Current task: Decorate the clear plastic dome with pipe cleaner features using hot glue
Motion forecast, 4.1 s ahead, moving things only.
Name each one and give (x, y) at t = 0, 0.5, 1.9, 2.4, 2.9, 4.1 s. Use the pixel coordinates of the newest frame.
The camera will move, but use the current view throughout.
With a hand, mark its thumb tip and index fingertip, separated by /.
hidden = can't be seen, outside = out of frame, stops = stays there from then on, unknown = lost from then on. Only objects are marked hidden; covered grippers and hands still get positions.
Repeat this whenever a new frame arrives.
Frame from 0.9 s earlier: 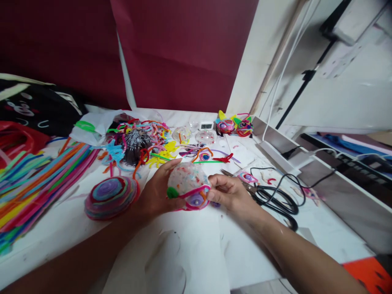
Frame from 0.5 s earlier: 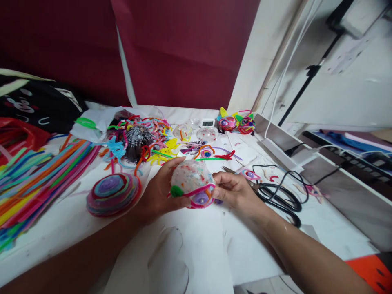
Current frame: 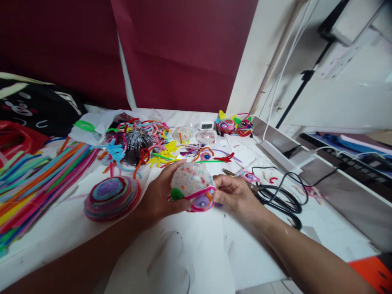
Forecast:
left hand: (192, 204)/(185, 162) (192, 202)/(186, 162) (192, 193)/(189, 166) (191, 194)/(191, 166) (193, 191)/(197, 171) (192, 190)/(199, 174)
right hand: (211, 196)/(212, 196) (211, 196)/(213, 197) (211, 190)/(211, 192) (211, 192)/(209, 173) (214, 192)/(216, 168) (212, 196)/(204, 184)

